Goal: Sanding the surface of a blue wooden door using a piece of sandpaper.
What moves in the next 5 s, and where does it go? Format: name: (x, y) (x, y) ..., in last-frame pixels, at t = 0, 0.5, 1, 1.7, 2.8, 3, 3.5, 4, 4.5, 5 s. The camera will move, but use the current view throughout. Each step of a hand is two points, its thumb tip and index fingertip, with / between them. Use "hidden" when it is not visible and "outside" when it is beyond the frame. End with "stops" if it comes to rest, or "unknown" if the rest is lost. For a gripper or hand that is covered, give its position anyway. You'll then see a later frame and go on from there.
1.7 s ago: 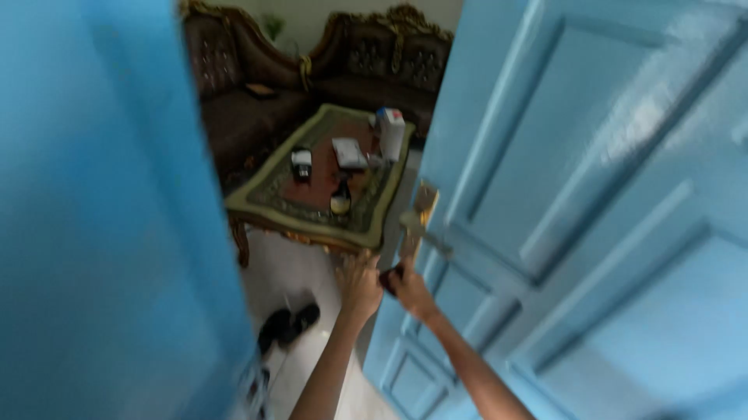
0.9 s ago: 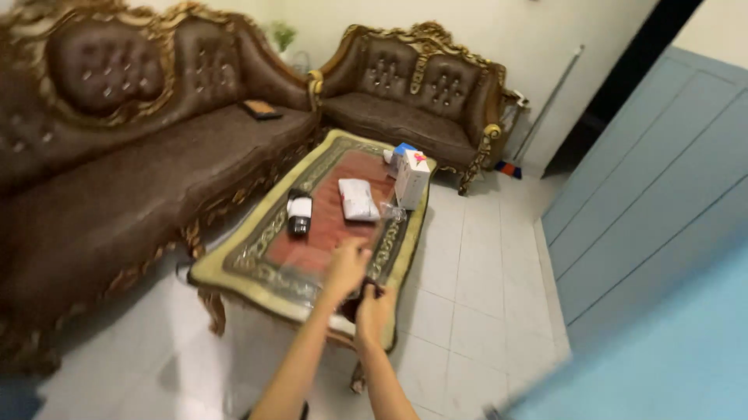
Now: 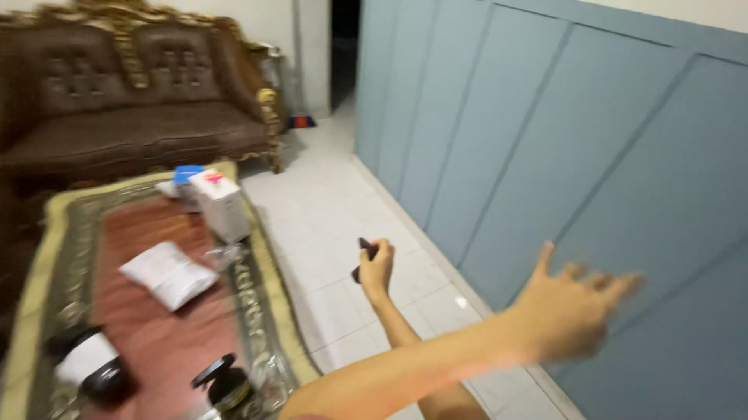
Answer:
dark maroon sandpaper: (365, 257) (439, 242) (477, 233) (505, 234) outside outside outside hidden hidden hidden
blue paneled wooden door: (734, 347) outside outside outside outside outside stops
left hand: (595, 327)/(641, 273) (693, 416)/outside (649, 382)/outside outside outside outside outside outside outside outside
right hand: (365, 251)/(374, 246) (441, 235)/(449, 233) (487, 232)/(497, 233) (551, 241)/(562, 245) outside outside outside unknown

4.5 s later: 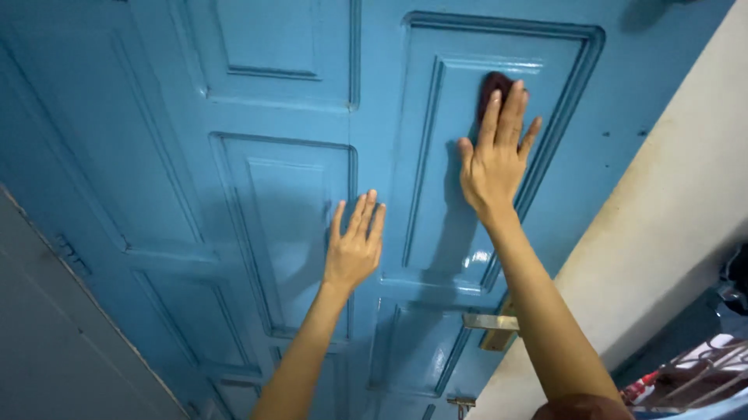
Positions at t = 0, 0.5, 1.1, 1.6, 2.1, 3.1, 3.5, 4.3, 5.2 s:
dark maroon sandpaper: (494, 93) (468, 98) (371, 102) (341, 109) (336, 106) (321, 100) (351, 103) (263, 104) (319, 168)
left hand: (377, 233)/(379, 204) (377, 244)/(378, 223) (319, 231)/(322, 199) (320, 236)/(319, 204) (323, 237)/(322, 205) (335, 244)/(330, 207) (333, 252)/(326, 209) (296, 260)/(304, 241) (219, 245)/(204, 238)
right hand: (456, 145)/(490, 101) (462, 134)/(469, 96) (387, 133)/(376, 101) (343, 142)/(336, 111) (339, 133)/(334, 106) (332, 142)/(327, 102) (345, 123)/(350, 104) (271, 144)/(252, 101) (317, 189)/(307, 165)

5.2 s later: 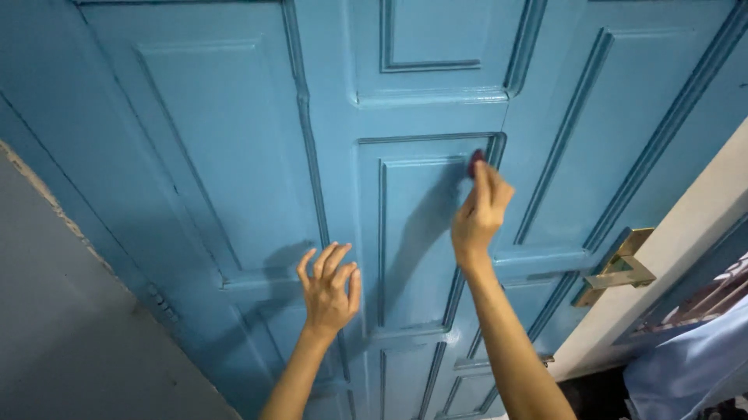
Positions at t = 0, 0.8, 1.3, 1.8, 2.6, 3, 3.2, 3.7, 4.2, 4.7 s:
dark maroon sandpaper: (477, 165) (389, 168) (383, 154) (367, 245) (216, 31) (268, 55) (359, 27) (511, 2) outside outside
left hand: (357, 269)/(352, 264) (359, 272)/(354, 265) (357, 276)/(353, 269) (343, 285)/(340, 275) (308, 291)/(303, 281) (284, 209)/(278, 197) (300, 182)/(294, 165) (404, 148)/(402, 130) (492, 110)/(496, 88) (509, 92)/(514, 73)
right hand: (470, 188)/(468, 164) (400, 198)/(387, 169) (385, 190)/(378, 152) (370, 261)/(359, 242) (227, 70)/(196, 26) (307, 85)/(274, 49) (379, 55)/(362, 23) (529, 23)/outside outside outside

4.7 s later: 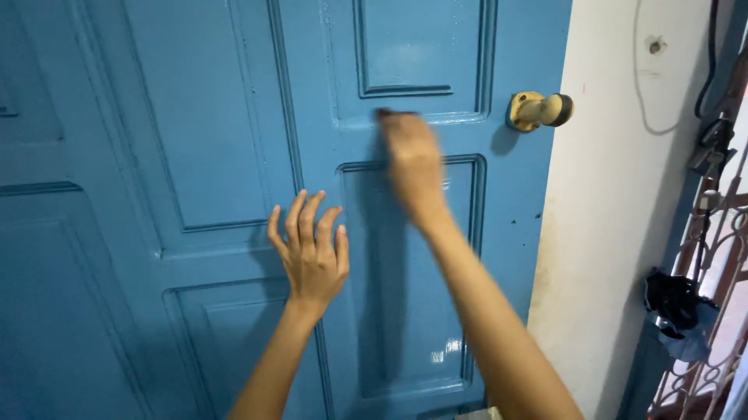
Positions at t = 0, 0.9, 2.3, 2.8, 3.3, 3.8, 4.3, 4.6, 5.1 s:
dark maroon sandpaper: (395, 117) (409, 107) (387, 104) (386, 169) (372, 181) (434, 285) (416, 411) (419, 401) outside
left hand: (340, 226)/(337, 210) (347, 229)/(346, 218) (340, 262)/(341, 255) (352, 274)/(353, 268) (368, 285)/(369, 277) (338, 330)/(336, 316) (335, 395)/(336, 365) (337, 403)/(338, 370) (339, 392)/(329, 356)
right hand: (397, 142)/(387, 120) (407, 141)/(392, 106) (400, 147)/(377, 107) (407, 204)/(377, 174) (389, 208)/(372, 186) (444, 283)/(432, 251) outside/(412, 404) outside/(399, 401) outside

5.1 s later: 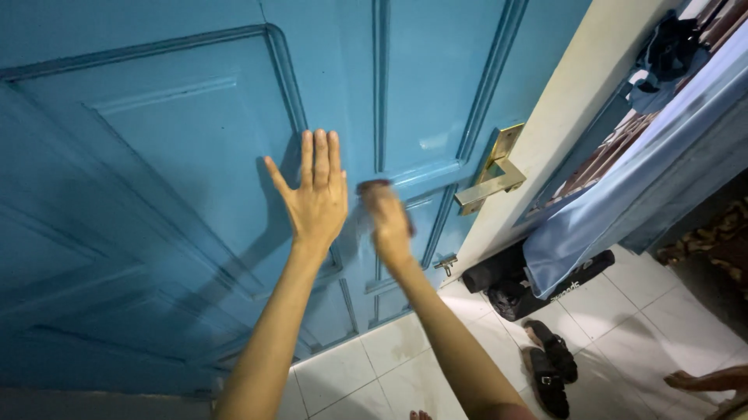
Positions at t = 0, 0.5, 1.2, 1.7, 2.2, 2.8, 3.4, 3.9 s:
dark maroon sandpaper: (376, 191) (387, 191) (458, 178) (386, 198) (409, 236) (420, 162) (389, 190) (404, 183)
left hand: (342, 169)/(331, 134) (342, 170)/(331, 137) (349, 170)/(337, 137) (359, 178)/(342, 142) (352, 236)/(356, 216) (355, 213)/(350, 197) (350, 232)/(338, 217) (348, 240)/(333, 224)
right hand: (382, 210)/(376, 189) (393, 217)/(383, 188) (424, 208)/(455, 170) (384, 242)/(381, 197) (422, 227)/(428, 213) (424, 172)/(419, 158) (386, 206)/(377, 193) (402, 197)/(397, 185)

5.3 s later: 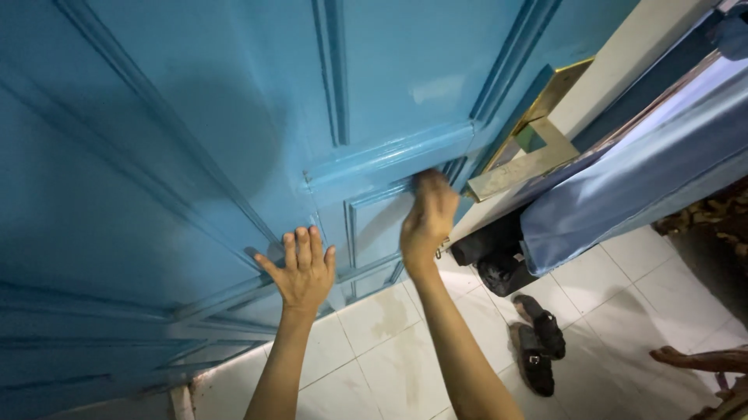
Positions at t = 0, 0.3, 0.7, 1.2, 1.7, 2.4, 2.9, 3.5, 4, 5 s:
dark maroon sandpaper: (424, 181) (411, 208) (443, 180) (432, 178) (365, 191) (357, 202) (365, 204) (365, 140) (388, 75) (385, 111)
blue paneled wooden door: (181, 134) (181, 134) (181, 134) (181, 134) (181, 134) (181, 134) (181, 134) (181, 134) (139, 66) (135, 94)
left hand: (334, 245)/(313, 226) (336, 241)/(315, 220) (343, 238)/(328, 211) (342, 236)/(327, 207) (340, 239)/(328, 210) (336, 243)/(336, 219) (340, 254)/(346, 240) (311, 212)/(316, 179) (330, 123)/(326, 51) (324, 118)/(333, 48)
right hand: (424, 194)/(424, 178) (422, 193)/(418, 174) (458, 174)/(460, 161) (421, 200)/(442, 165) (368, 224)/(362, 202) (354, 238)/(356, 203) (361, 235)/(365, 207) (340, 168)/(361, 139) (381, 128)/(380, 80) (379, 150)/(374, 115)

